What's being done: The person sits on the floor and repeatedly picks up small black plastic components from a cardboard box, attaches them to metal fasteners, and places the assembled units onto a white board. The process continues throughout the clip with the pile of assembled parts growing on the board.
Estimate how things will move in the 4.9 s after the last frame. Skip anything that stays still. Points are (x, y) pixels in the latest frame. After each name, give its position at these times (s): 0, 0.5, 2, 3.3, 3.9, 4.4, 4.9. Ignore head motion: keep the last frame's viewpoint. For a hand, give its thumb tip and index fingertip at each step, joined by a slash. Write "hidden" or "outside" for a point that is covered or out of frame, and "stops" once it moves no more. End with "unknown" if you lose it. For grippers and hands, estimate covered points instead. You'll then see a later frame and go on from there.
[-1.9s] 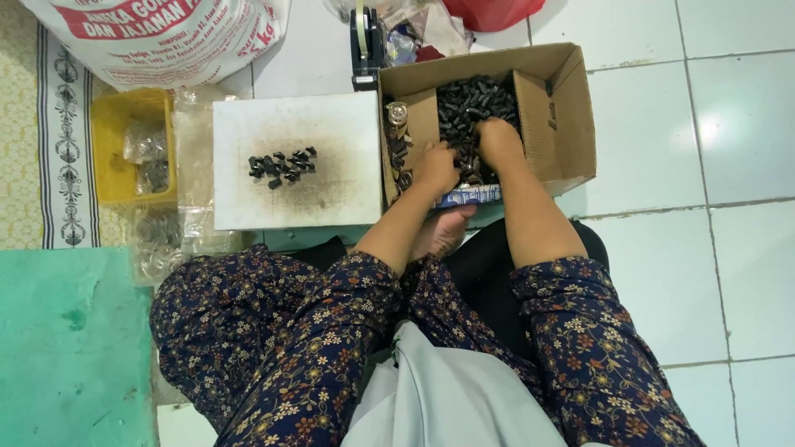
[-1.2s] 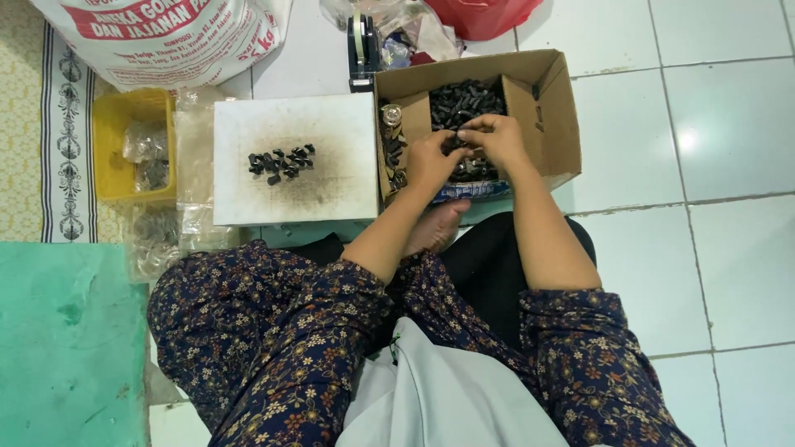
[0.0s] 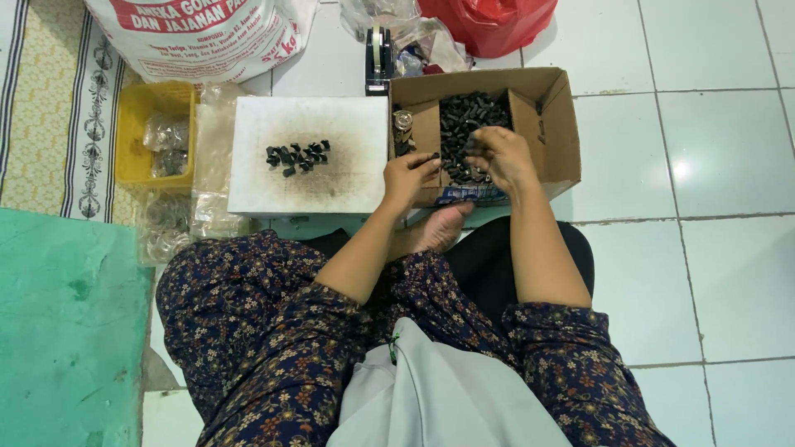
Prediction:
small black plastic component: (432, 156) (408, 162) (400, 165) (417, 170) (393, 176) (384, 191) (371, 204)
left hand: (441, 161)/(434, 155) (411, 169)/(407, 161) (405, 168)/(397, 166) (420, 172)/(412, 170) (392, 175)/(395, 173) (381, 188)/(380, 184) (368, 203)/(369, 199)
right hand: (474, 133)/(475, 133) (420, 159)/(425, 146) (416, 147)/(416, 146) (427, 159)/(425, 158) (395, 163)/(394, 161) (386, 182)/(383, 180) (369, 202)/(374, 196)

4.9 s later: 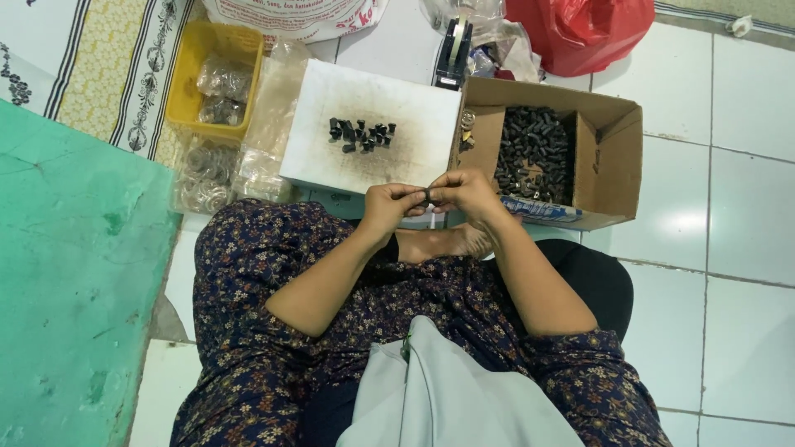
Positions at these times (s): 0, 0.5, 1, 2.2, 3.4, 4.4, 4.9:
small black plastic component: (425, 195) (388, 156) (386, 146) (389, 146) (389, 146) hidden hidden
small black plastic component: hidden hidden hidden hidden (511, 159) (459, 161) (446, 168)
left hand: (424, 194)/(423, 190) (384, 159)/(380, 157) (385, 157)/(377, 145) (522, 174)/(525, 167) (519, 160)/(519, 154) (463, 165)/(457, 159) (449, 169)/(444, 165)
right hand: (426, 193)/(430, 188) (391, 162)/(396, 150) (393, 149)/(394, 137) (548, 156)/(545, 159) (525, 156)/(522, 158) (477, 154)/(482, 146) (461, 164)/(457, 156)

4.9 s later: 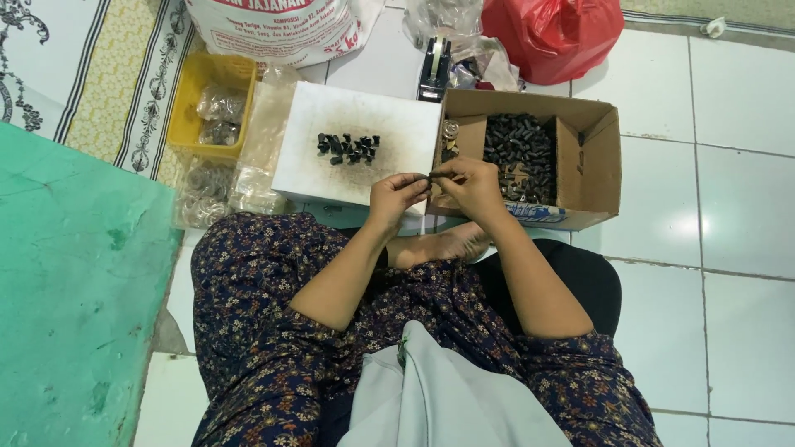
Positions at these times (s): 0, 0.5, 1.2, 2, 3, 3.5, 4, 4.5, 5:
small black plastic component: (427, 180) (420, 201) (377, 173) (382, 161) stops
small black plastic component: hidden hidden hidden hidden hidden (504, 155) (511, 152) (506, 161) (486, 163)
short black rod-shaped piece: hidden hidden (389, 169) (418, 155) hidden hidden hidden hidden hidden
left hand: (428, 180)/(424, 177) (419, 203)/(416, 198) (378, 175)/(376, 170) (388, 180)/(386, 173) (507, 187)/(506, 180) (513, 160)/(502, 148) (519, 155)/(515, 144) (504, 165)/(505, 158) (488, 169)/(482, 161)
right hand: (436, 174)/(432, 167) (423, 205)/(422, 196) (380, 176)/(385, 168) (412, 159)/(408, 145) (531, 169)/(524, 160) (513, 155)/(518, 142) (517, 151)/(521, 146) (508, 158)/(509, 158) (520, 150)/(518, 146)

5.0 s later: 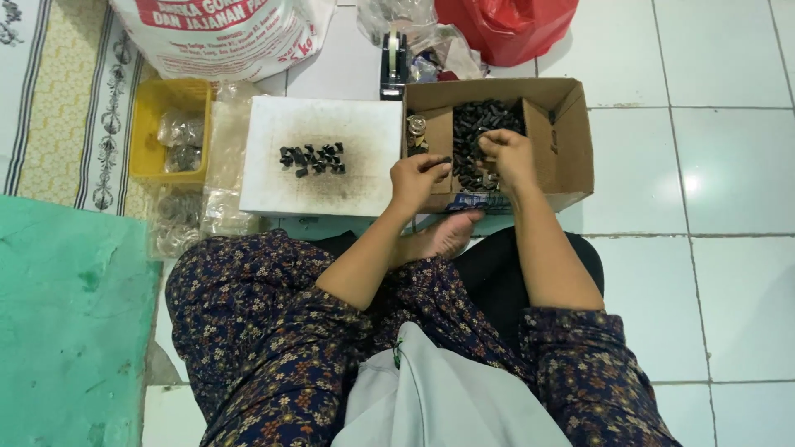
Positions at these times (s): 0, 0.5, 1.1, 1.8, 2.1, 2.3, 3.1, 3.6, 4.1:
small black plastic component: (443, 160) (409, 166) (383, 205) (381, 207) (374, 188) (368, 187) (345, 158) stops
short black rod-shaped piece: hidden hidden hidden hidden hidden hidden (362, 154) (452, 130) hidden
left hand: (447, 166)/(442, 157) (411, 176)/(407, 167) (381, 213)/(377, 203) (373, 212)/(371, 205) (364, 192)/(362, 186) (360, 189)/(358, 182) (335, 175)/(338, 155) (409, 165)/(414, 147) (482, 185)/(482, 174)
right hand: (480, 141)/(478, 137) (416, 159)/(420, 153) (384, 208)/(386, 201) (380, 210)/(383, 204) (375, 188)/(375, 189) (368, 189)/(368, 187) (354, 159)/(351, 151) (442, 133)/(441, 122) (508, 172)/(505, 173)

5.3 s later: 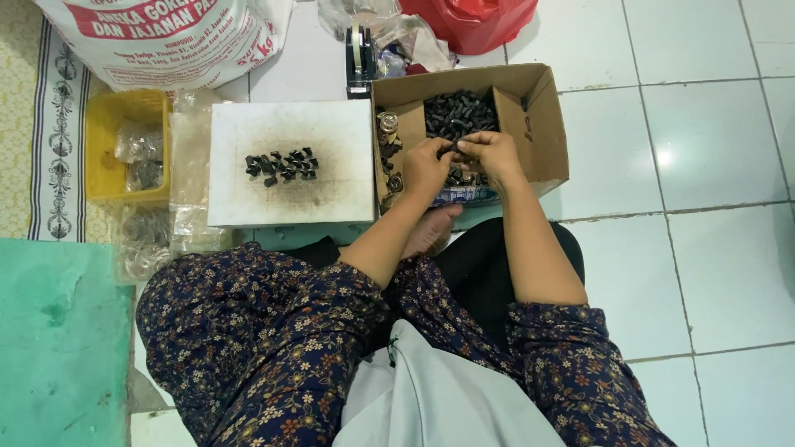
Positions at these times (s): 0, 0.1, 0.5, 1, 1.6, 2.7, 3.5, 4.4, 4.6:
small black plastic component: (446, 149) (448, 150) (445, 154) (371, 173) (346, 211) (323, 175) stops
short black rod-shaped piece: hidden hidden hidden hidden hidden (334, 169) (470, 147) hidden hidden
left hand: (452, 151)/(449, 145) (451, 152)/(449, 147) (447, 158)/(445, 150) (374, 183)/(369, 173) (336, 217)/(334, 209) (317, 196)/(314, 190) (413, 177)/(411, 175) (456, 158)/(451, 143) (450, 155)/(449, 145)
right hand: (457, 146)/(460, 143) (458, 145)/(460, 144) (471, 133)/(472, 132) (377, 170)/(378, 161) (344, 217)/(343, 207) (325, 172)/(326, 165) (464, 157)/(464, 148) (458, 158)/(460, 144) (455, 154)/(458, 144)

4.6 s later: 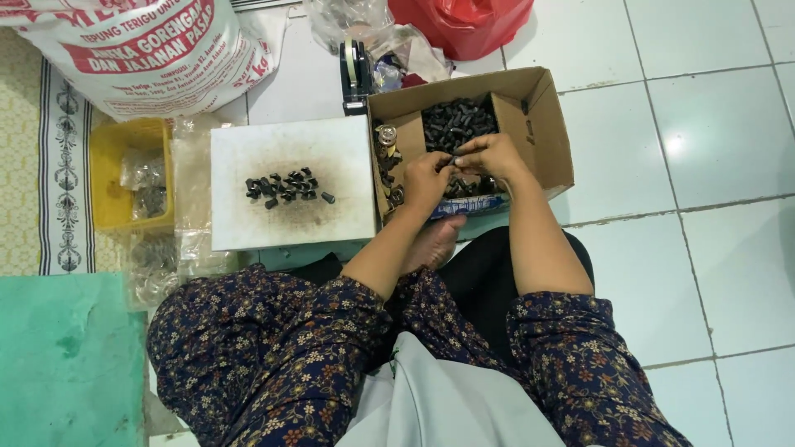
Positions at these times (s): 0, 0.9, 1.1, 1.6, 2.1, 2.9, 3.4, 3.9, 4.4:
small black plastic component: (446, 161) (443, 159) (439, 155) (379, 187) (361, 209) (370, 228) (331, 206) (326, 186) (325, 185)
short black rod-shaped piece: hidden hidden hidden (418, 158) hidden hidden (338, 196) (339, 179) (338, 180)
left hand: (451, 164)/(449, 154) (444, 162)/(442, 160) (446, 158)/(441, 153) (385, 196)/(377, 187) (362, 213)/(358, 205) (366, 234)/(364, 228) (331, 214)/(327, 204) (328, 202)/(317, 193) (322, 197)/(318, 193)
right hand: (455, 163)/(459, 152) (457, 146)/(457, 151) (457, 140)/(459, 142) (404, 179)/(412, 160) (363, 207)/(360, 198) (369, 233)/(371, 223) (332, 207)/(334, 196) (334, 184)/(328, 176) (332, 185)/(325, 175)

